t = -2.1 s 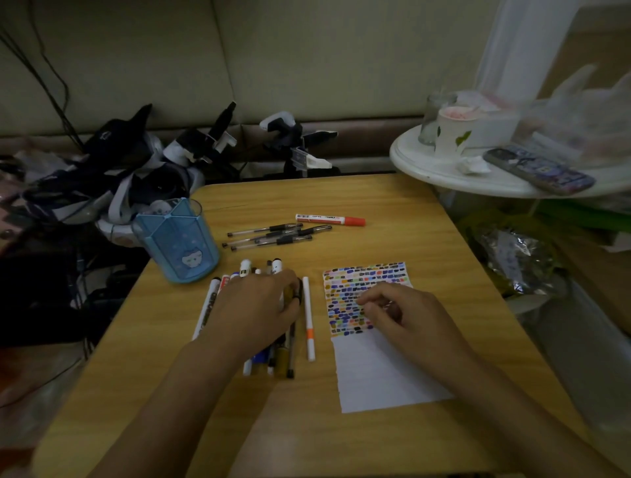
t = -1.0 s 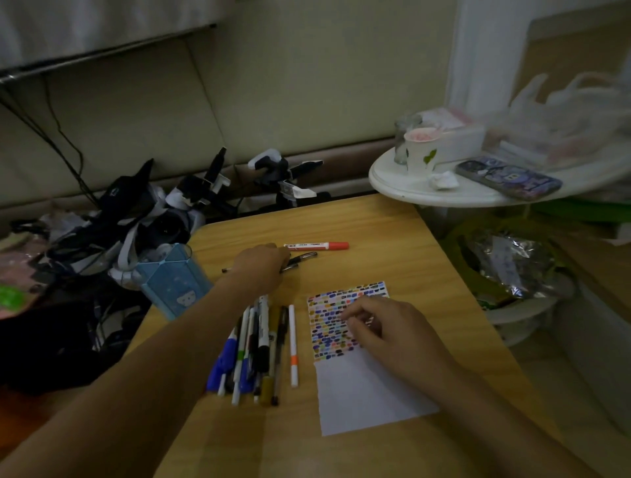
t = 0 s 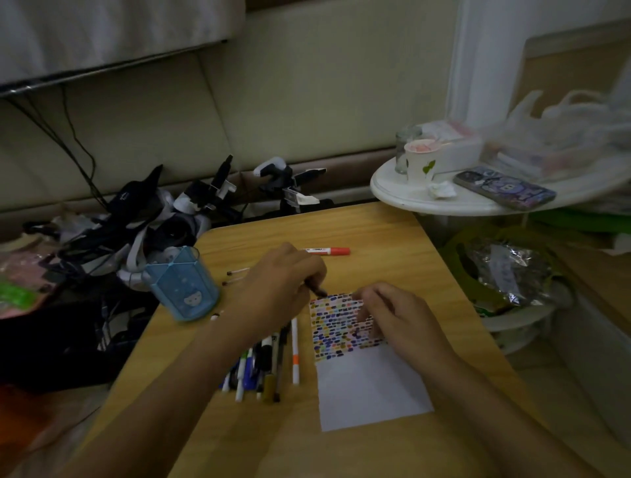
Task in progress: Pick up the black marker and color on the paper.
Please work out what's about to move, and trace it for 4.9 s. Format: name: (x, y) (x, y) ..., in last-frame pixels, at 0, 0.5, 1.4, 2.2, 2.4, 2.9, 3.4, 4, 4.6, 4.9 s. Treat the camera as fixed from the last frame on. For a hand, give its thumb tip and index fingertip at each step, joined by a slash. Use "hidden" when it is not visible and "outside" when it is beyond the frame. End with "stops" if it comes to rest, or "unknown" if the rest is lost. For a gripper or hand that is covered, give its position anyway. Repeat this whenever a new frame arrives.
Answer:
clear pen with black grip: (308, 281) (353, 297) (356, 321) (379, 323) stops
left hand: (308, 288)/(321, 280) (334, 324)/(330, 322) (339, 323)/(337, 331) (340, 368)/(336, 315) stops
right hand: (364, 289)/(351, 298) (349, 296)/(346, 302) (355, 316)/(339, 323) (355, 340)/(352, 342) stops

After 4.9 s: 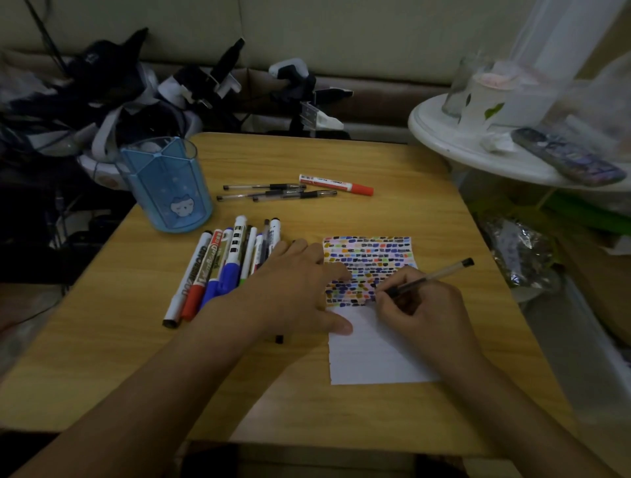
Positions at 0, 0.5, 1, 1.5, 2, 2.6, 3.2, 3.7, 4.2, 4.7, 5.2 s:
clear pen with black grip: (420, 282) (420, 282) (421, 281) (429, 274) (416, 269) (393, 267) (375, 273) (349, 281) (303, 290) (300, 296) (300, 296)
left hand: (359, 319)/(357, 264) (358, 320)/(358, 263) (359, 320)/(357, 263) (359, 322)/(357, 263) (372, 282)/(365, 271) (356, 271)/(354, 280) (357, 269)/(348, 280) (331, 269)/(341, 263) (295, 265)/(309, 281) (300, 250)/(316, 260) (297, 200)/(302, 184)
right hand: (376, 294)/(376, 297) (375, 295)/(375, 298) (377, 294)/(375, 296) (384, 285)/(382, 278) (387, 269)/(384, 267) (404, 252)/(393, 250) (394, 267)/(379, 275) (399, 260)/(381, 259) (390, 267)/(373, 274) (385, 273)/(370, 279) (377, 274)/(368, 278)

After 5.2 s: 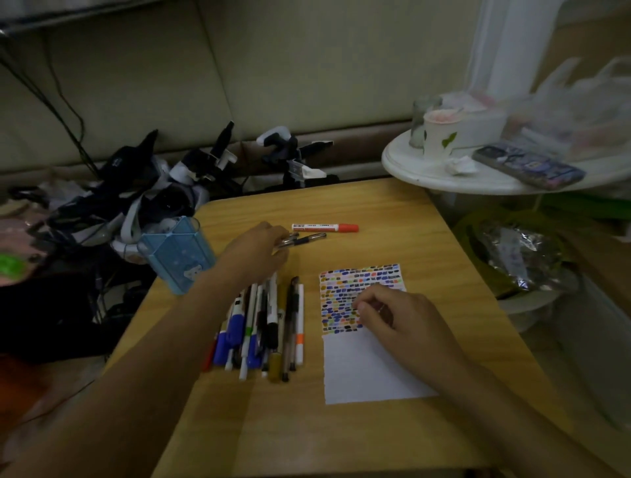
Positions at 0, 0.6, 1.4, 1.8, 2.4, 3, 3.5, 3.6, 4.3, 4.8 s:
clear pen with black grip: (293, 242) (296, 248) (336, 292) (344, 308) (388, 285) (393, 295) (396, 299) (398, 298) (423, 285) (410, 303)
left hand: (287, 248)/(291, 234) (293, 248)/(297, 242) (332, 296)/(339, 286) (347, 309)/(356, 297) (348, 307)/(352, 288) (362, 306)/(362, 311) (368, 306)/(370, 316) (369, 307)/(371, 320) (369, 330)/(361, 284) (357, 350)/(349, 298)
right hand: (358, 305)/(351, 309) (370, 297)/(360, 299) (366, 293)/(361, 274) (356, 317)/(354, 304) (361, 293)/(351, 290) (359, 289)/(356, 309) (364, 288)/(359, 314) (367, 290)/(364, 317) (396, 274)/(375, 292) (368, 321)/(363, 317)

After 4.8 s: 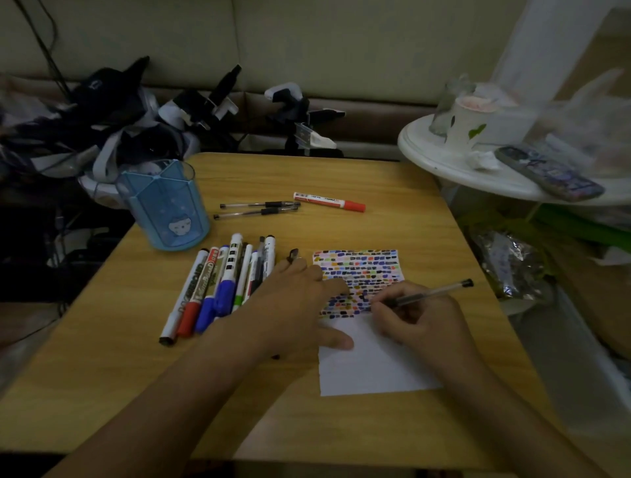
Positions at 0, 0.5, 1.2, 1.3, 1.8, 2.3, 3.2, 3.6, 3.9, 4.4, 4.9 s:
right hand: (373, 308)/(369, 303) (368, 312)/(365, 307) (369, 314)/(365, 309) (367, 315)/(364, 310) (368, 313)/(364, 309) (367, 314)/(363, 309) (368, 315)/(366, 310) (368, 314)/(365, 310) (369, 313)/(366, 309) (369, 309)/(364, 304) (384, 288)/(375, 288)

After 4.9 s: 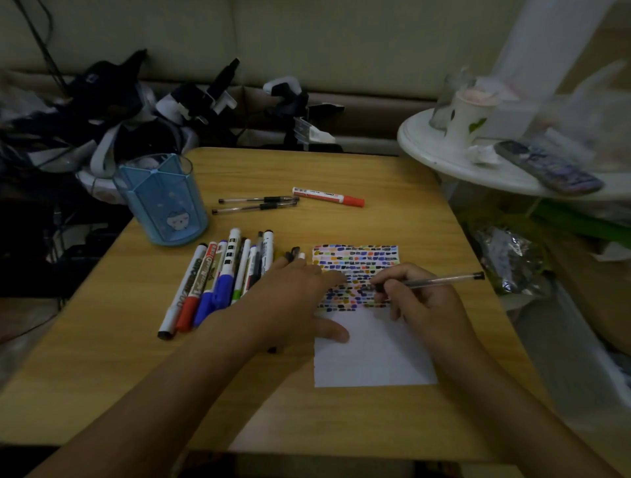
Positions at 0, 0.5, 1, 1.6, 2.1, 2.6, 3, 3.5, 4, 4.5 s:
clear pen with black grip: (425, 283) (417, 277) (403, 277) (383, 276) (370, 276) (363, 276) (350, 274) (274, 226) (236, 274) (238, 273)
left hand: (353, 333)/(350, 271) (338, 285)/(353, 273) (344, 288)/(355, 276) (355, 283)/(353, 292) (355, 282)/(349, 287) (347, 276)/(341, 286) (340, 275)/(340, 276) (261, 243)/(266, 242) (255, 265)/(248, 262) (261, 239)/(259, 235)
right hand: (383, 282)/(373, 282) (398, 270)/(386, 272) (388, 270)/(386, 274) (389, 263)/(379, 265) (389, 269)/(383, 276) (384, 267)/(380, 279) (378, 269)/(372, 270) (367, 273)/(354, 268) (355, 277)/(340, 279) (352, 277)/(338, 281)

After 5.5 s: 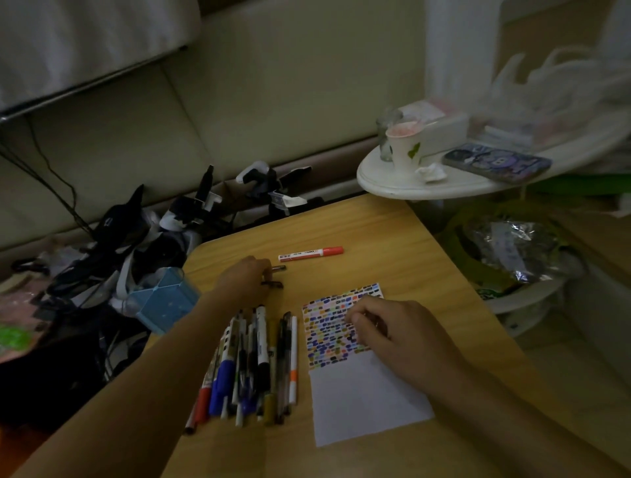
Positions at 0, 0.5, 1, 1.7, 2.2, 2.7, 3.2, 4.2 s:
clear pen with black grip: (258, 282) (275, 272) (310, 317) (318, 308) (358, 317) (357, 328) (366, 330) (388, 325)
left hand: (268, 283)/(269, 276) (289, 271)/(297, 258) (315, 321)/(323, 308) (291, 310)/(285, 268) (318, 339)/(326, 333) (328, 343)/(330, 347) (337, 340)/(343, 346) (338, 389)/(324, 324)
right hand: (352, 313)/(342, 320) (354, 312)/(342, 309) (348, 316)/(340, 309) (335, 328)/(330, 330) (336, 311)/(330, 325) (329, 323)/(327, 347) (336, 322)/(340, 346) (356, 349)/(347, 349)

